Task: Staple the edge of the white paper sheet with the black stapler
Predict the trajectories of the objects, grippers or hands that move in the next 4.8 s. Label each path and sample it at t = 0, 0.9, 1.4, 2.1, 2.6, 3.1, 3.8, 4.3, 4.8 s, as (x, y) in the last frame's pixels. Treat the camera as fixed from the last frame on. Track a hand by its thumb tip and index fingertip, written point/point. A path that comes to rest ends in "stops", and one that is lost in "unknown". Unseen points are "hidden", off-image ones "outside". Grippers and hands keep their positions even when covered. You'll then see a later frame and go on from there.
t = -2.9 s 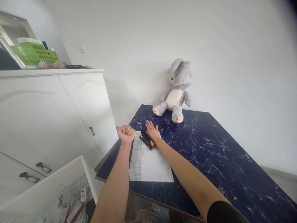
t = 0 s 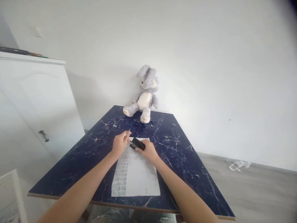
black stapler: (138, 145) (141, 147) (141, 147) (138, 145) (140, 147) (140, 146) (140, 146) (140, 148) (164, 141)
small strip of metal staples: (128, 133) (160, 137) stops
left hand: (130, 135)/(131, 134) (118, 127)/(120, 128) (117, 127)/(119, 128) (127, 137)/(129, 140) (132, 144)/(132, 143) (133, 143)/(132, 144) (130, 144)/(132, 142) (135, 150)/(135, 145) (146, 148)/(152, 147)
right hand: (138, 149)/(139, 144) (161, 136)/(162, 137) (162, 134)/(161, 134) (138, 149)/(137, 144) (138, 149)/(137, 147) (137, 149)/(137, 145) (138, 149)/(138, 146) (137, 153)/(137, 149) (162, 143)/(163, 141)

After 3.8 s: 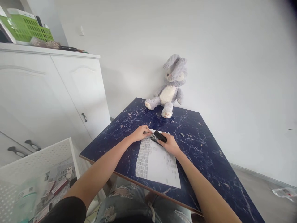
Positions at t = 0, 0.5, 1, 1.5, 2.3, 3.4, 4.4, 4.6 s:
black stapler: (159, 138) (160, 140) (186, 137) (181, 146) (184, 146) (179, 149) (175, 148) (172, 146)
left hand: (151, 134)/(153, 133) (156, 140)/(156, 136) (167, 140)/(173, 141) (170, 139)/(172, 140) (171, 156)/(176, 145) (174, 158)/(177, 144) (171, 159)/(175, 150) (168, 156)/(175, 140)
right hand: (159, 140)/(158, 137) (159, 143)/(158, 139) (185, 139)/(185, 137) (183, 151)/(182, 146) (185, 151)/(184, 146) (180, 155)/(175, 150) (172, 153)/(168, 149) (171, 151)/(170, 149)

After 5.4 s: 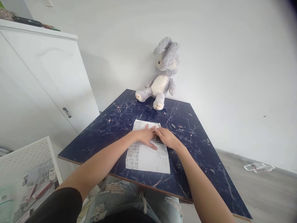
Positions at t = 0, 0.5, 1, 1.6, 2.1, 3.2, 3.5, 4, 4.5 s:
black stapler: (159, 139) (154, 140) (177, 143) (148, 130) (172, 145) (172, 145) (172, 145) (146, 133) (169, 127)
left hand: (156, 151)/(163, 135) (155, 150)/(162, 136) (155, 151)/(162, 132) (133, 108)/(126, 115) (132, 109)/(125, 114) (91, 104)/(91, 113) (105, 106)/(101, 114) (145, 121)/(148, 121) (143, 123)/(145, 122)
right hand: (156, 129)/(155, 135) (155, 134)/(156, 133) (175, 144)/(177, 143) (150, 133)/(150, 131) (180, 127)/(178, 125) (121, 120)/(115, 115) (132, 127)/(127, 125) (145, 137)/(149, 134) (170, 127)/(171, 129)

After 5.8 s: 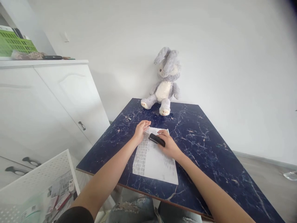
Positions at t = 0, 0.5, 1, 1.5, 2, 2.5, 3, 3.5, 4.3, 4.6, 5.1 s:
black stapler: (157, 140) (157, 132) (157, 141) (160, 145) (160, 145) (160, 145) (160, 145) (158, 141) (158, 142) (159, 141) (156, 141)
small strip of metal staples: hidden hidden hidden (159, 130) (162, 131) (187, 133) stops
left hand: (146, 121)/(149, 122) (156, 128)/(156, 129) (154, 126)/(153, 122) (163, 135)/(160, 132) (161, 132)/(160, 128) (134, 124)/(133, 119) (131, 122)/(133, 123) (147, 125)/(149, 125) (147, 129)/(149, 128) (150, 132)/(152, 133) (151, 141)/(151, 139)
right hand: (160, 143)/(155, 138) (164, 137)/(156, 132) (157, 144)/(157, 139) (165, 137)/(159, 131) (167, 137)/(161, 134) (188, 133)/(187, 134) (187, 131)/(185, 129) (156, 143)/(156, 136) (158, 142)/(159, 143) stops

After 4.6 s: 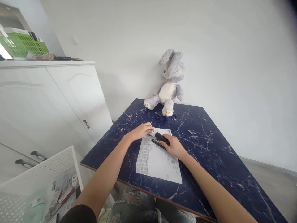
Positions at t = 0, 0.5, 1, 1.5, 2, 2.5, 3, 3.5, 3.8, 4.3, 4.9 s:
black stapler: (161, 141) (159, 140) (160, 141) (160, 142) (161, 141) (172, 136) (180, 135) (177, 137) (177, 139) (171, 144) (169, 146)
white printed paper sheet: (159, 155) (159, 155) (159, 155) (159, 155) (159, 155) (161, 159) (160, 153) (157, 153) (155, 151) (155, 152) (151, 152)
left hand: (153, 131)/(155, 132) (154, 140)/(154, 138) (153, 140)/(153, 138) (152, 140)/(153, 138) (154, 141)/(156, 135) (158, 133)/(157, 130) (159, 142)/(161, 133) (164, 147)/(168, 137) (162, 145)/(164, 135) (163, 154)/(168, 141) (159, 154)/(166, 141)
right hand: (161, 141)/(161, 141) (160, 141)/(160, 142) (160, 141)/(160, 142) (160, 142)/(161, 142) (162, 140)/(161, 140) (172, 133)/(171, 131) (181, 134)/(179, 132) (177, 138)/(175, 137) (176, 140)/(174, 139) (170, 148)/(166, 144) (165, 151)/(160, 144)

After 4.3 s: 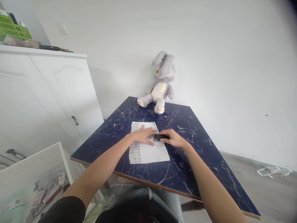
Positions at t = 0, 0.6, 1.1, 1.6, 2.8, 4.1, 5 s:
black stapler: (161, 138) (159, 139) (156, 139) (153, 140) (137, 127) (153, 139) (133, 135)
left hand: (154, 146)/(159, 135) (150, 146)/(157, 135) (151, 148)/(158, 136) (151, 147)/(157, 137) (130, 112)/(126, 120) (100, 110)/(100, 120) (109, 112)/(106, 120)
right hand: (160, 140)/(157, 137) (156, 142)/(151, 137) (154, 132)/(155, 137) (153, 136)/(154, 138) (138, 131)/(140, 130) (152, 124)/(156, 121) (136, 134)/(132, 129)

